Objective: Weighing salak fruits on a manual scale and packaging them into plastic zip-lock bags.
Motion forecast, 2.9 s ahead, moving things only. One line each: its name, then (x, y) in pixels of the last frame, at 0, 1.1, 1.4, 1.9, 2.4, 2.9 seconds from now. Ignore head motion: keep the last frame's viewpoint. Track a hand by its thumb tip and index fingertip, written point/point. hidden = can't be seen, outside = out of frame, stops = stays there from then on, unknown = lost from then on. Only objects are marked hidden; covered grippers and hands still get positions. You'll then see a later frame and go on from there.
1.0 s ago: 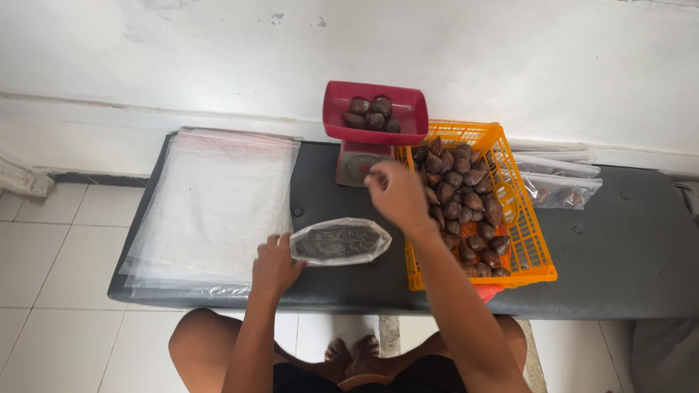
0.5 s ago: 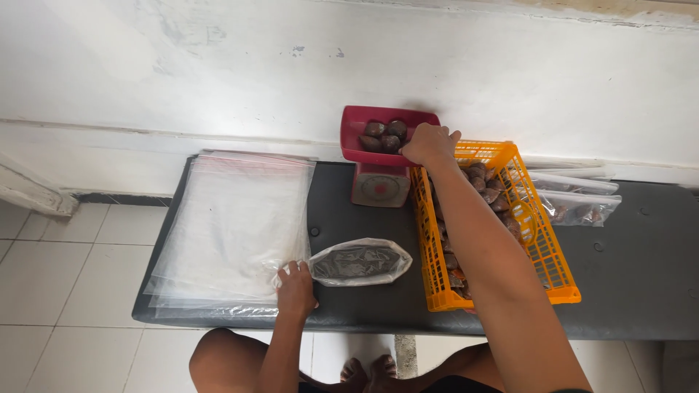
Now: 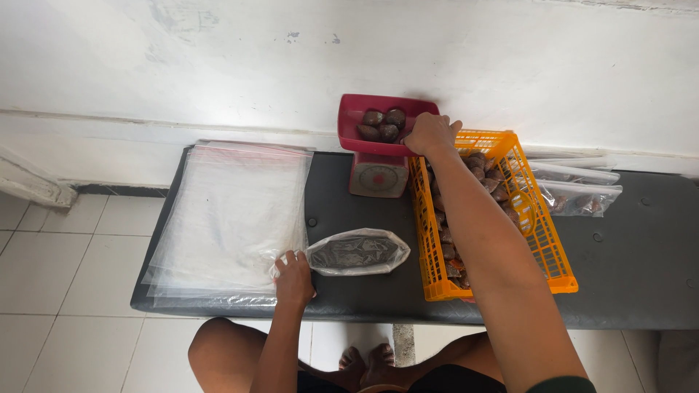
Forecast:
brown salak fruit: (405, 140) (321, 256) (324, 256) (324, 256) (324, 256) hidden
left hand: (313, 296)/(301, 262) (311, 295)/(298, 261) (309, 293)/(295, 262) (374, 186)/(366, 161) (366, 133)/(364, 135) (367, 131)/(366, 133)
right hand: (414, 138)/(417, 138) (331, 269)/(330, 256) (358, 264)/(355, 256) (373, 275)/(375, 266) stops

